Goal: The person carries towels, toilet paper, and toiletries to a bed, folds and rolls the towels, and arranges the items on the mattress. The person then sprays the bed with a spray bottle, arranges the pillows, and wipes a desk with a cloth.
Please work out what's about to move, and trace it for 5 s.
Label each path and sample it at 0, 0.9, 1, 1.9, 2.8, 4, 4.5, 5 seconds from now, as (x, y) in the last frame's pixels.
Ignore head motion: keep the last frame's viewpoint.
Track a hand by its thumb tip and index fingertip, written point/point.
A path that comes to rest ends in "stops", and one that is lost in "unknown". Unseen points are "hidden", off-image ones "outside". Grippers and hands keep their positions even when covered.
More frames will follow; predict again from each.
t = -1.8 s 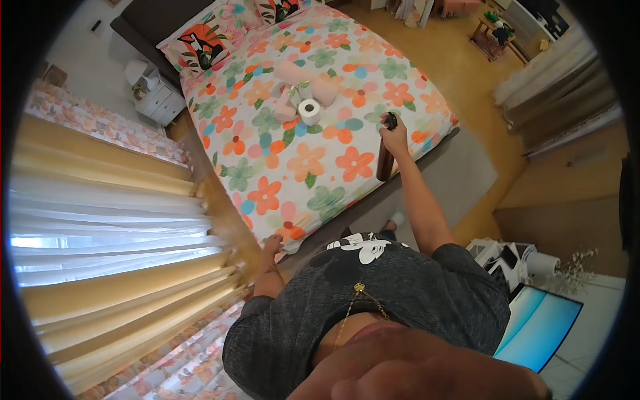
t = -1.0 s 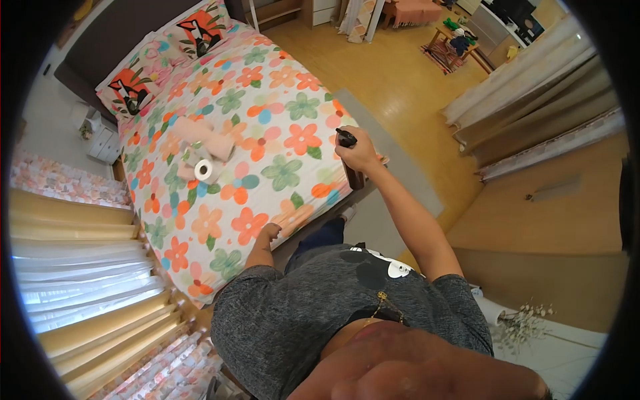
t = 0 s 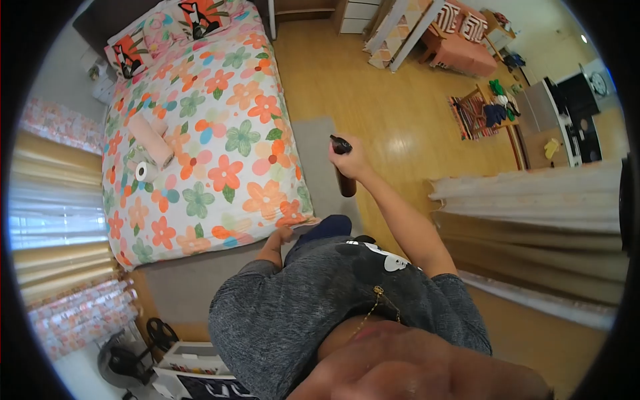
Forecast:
brown spray bottle: (344, 170) (286, 13) (281, 4) outside outside stops
strawberry print pillow: (185, 15) (185, 15) (185, 15) (185, 15) (195, 14) stops
left hand: (292, 232)/(292, 233) (289, 75)/(289, 79) (286, 73)/(286, 76) (199, 31)/(198, 34) (170, 38)/(168, 41) stops
right hand: (328, 154)/(327, 147) (269, 6)/(269, 6) outside outside outside stops

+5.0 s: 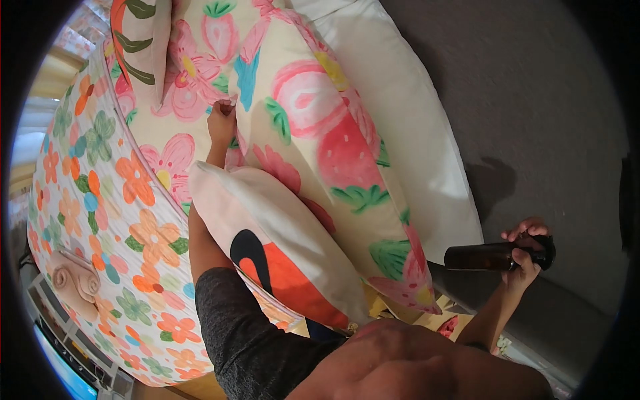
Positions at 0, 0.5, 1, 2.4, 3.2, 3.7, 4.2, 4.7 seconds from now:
brown spray bottle: (495, 256) (493, 251) (492, 249) (485, 249) (492, 256) (493, 254) (495, 263) (487, 303)
strawberry print pillow: (328, 158) (328, 159) (327, 159) (330, 159) (326, 160) (323, 159) (320, 158) (336, 177)
left hand: (235, 106)/(231, 103) (214, 110)/(216, 104) (213, 118)/(209, 109) (226, 111)/(225, 107) (223, 105)/(223, 98) (228, 105)/(226, 99) (230, 112)/(227, 111) (191, 173)/(190, 167)
right hand: (515, 251)/(531, 229) (512, 245)/(528, 223) (510, 244)/(526, 222) (504, 242)/(519, 221) (512, 250)/(530, 230) (512, 250)/(529, 230) (515, 260)/(532, 240) (497, 305)/(504, 297)

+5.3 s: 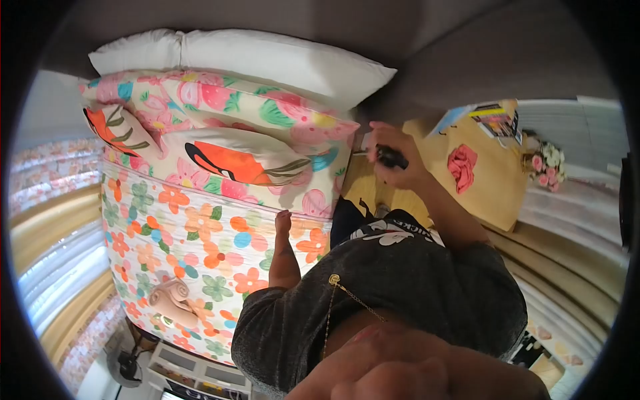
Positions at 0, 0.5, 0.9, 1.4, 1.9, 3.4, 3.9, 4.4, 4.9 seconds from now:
brown spray bottle: (388, 162) (443, 223) (460, 270) (489, 312) (507, 349) (499, 331) (464, 349) outside outside
red cloth: (461, 167) (461, 167) (461, 167) (461, 167) (461, 167) (524, 215) (474, 247) (458, 308) (469, 334)
left hand: (288, 210)/(287, 209) (310, 202)/(310, 198) (363, 229)/(356, 231) (367, 213)/(361, 213) (448, 235)/(441, 233) (527, 211)/(525, 218) (474, 254)/(470, 256) (459, 311)/(457, 313) (470, 336)/(468, 335)
right hand: (380, 151)/(379, 147) (436, 219)/(441, 212) (457, 266)/(460, 266) (495, 306)/(501, 304) (510, 357)/(511, 359) (501, 337)/(503, 338) (469, 348)/(471, 349) outside outside

